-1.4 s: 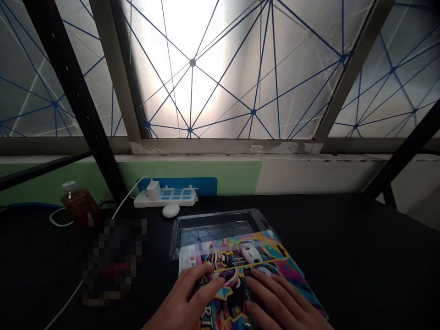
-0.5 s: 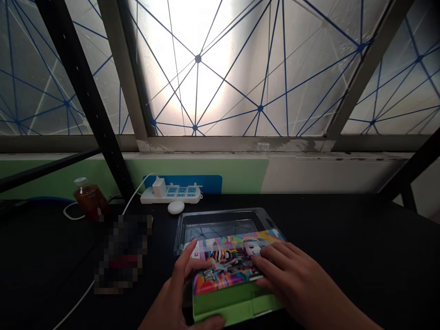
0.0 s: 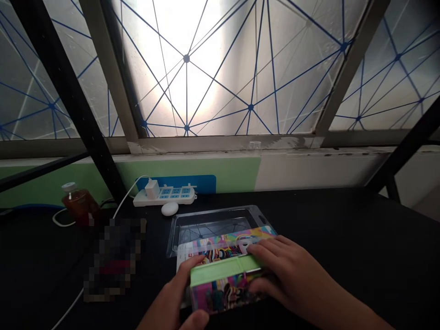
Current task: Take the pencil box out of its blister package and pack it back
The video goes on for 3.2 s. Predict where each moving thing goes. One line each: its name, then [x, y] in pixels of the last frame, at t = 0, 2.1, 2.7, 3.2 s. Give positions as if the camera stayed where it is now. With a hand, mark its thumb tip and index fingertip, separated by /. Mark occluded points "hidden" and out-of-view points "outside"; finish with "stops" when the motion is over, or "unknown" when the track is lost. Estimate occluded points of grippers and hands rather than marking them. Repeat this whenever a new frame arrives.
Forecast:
green pencil box with colorful cartoon lids: [232, 282] [244, 285] [239, 276] [241, 267]
left hand: [202, 304]/[202, 255] [191, 304]/[195, 258] [197, 269]/[189, 230] [191, 301]/[188, 237]

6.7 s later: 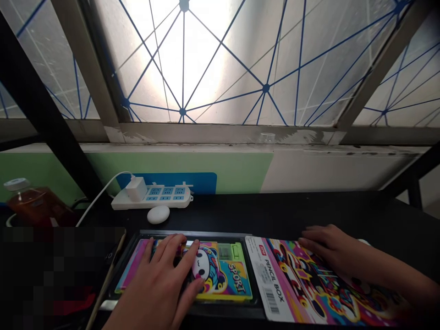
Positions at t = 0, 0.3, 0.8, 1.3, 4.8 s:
green pencil box with colorful cartoon lids: [187, 270] [186, 270] [188, 270] [212, 285] [237, 253]
colorful printed cardboard backing card: hidden [322, 268] [312, 269] [292, 280] [247, 239]
clear plastic blister tray: [196, 272] [197, 274] [196, 274] [212, 289] [240, 257]
left hand: [192, 274]/[199, 244] [194, 275]/[201, 245] [196, 275]/[202, 245] [191, 287]/[205, 273] [186, 265]/[195, 234]

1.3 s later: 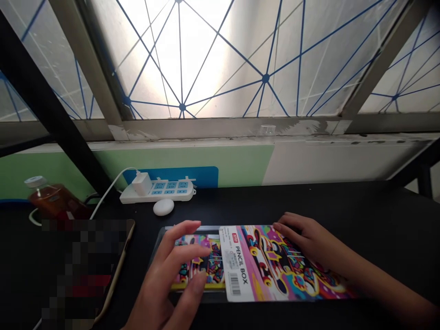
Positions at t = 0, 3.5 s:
green pencil box with colorful cartoon lids: [212, 265] [234, 237]
colorful printed cardboard backing card: [289, 263] [248, 224]
clear plastic blister tray: [212, 268] [238, 240]
left hand: [193, 266]/[206, 254] [189, 250]/[196, 221]

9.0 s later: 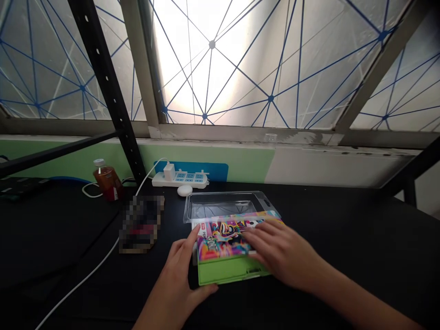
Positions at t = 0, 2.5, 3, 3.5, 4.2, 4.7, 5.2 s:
green pencil box with colorful cartoon lids: [235, 257] hidden hidden [228, 199] [223, 204] [221, 208] [219, 209]
colorful printed cardboard backing card: [235, 227] [235, 227] [235, 227] [235, 227] [243, 220] hidden hidden

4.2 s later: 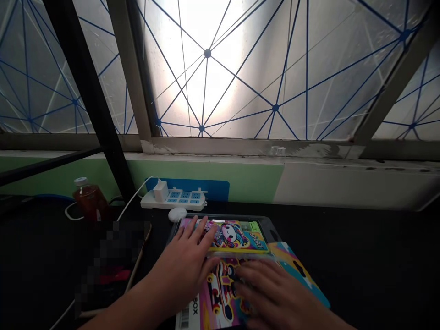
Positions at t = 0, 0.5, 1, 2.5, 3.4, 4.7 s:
green pencil box with colorful cartoon lids: [223, 236] [219, 239] [217, 241] [211, 267] [238, 272] hidden
colorful printed cardboard backing card: [247, 286] hidden hidden [345, 286] [331, 281] [277, 272]
clear plastic blister tray: [227, 236] [225, 243] [221, 245] [217, 271] [241, 276] hidden
left hand: [211, 252]/[215, 227] [204, 256]/[217, 234] [209, 264]/[215, 236] [213, 309]/[216, 256] unknown

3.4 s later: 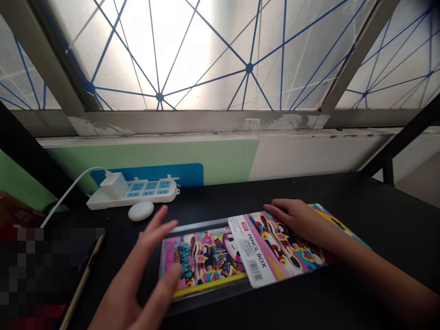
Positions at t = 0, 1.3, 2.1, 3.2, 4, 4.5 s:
green pencil box with colorful cartoon lids: [217, 258] hidden [223, 226] [228, 245] [227, 246] hidden
colorful printed cardboard backing card: [299, 241] [250, 246] [230, 235] [223, 215] [225, 225] [218, 241]
clear plastic blister tray: [220, 261] hidden [228, 224] [228, 245] [230, 249] hidden
right hand: [264, 205]/[280, 220] [285, 218]/[282, 209] [272, 224]/[288, 225] [271, 229]/[268, 203] [278, 229]/[267, 213] [252, 271]/[231, 234]

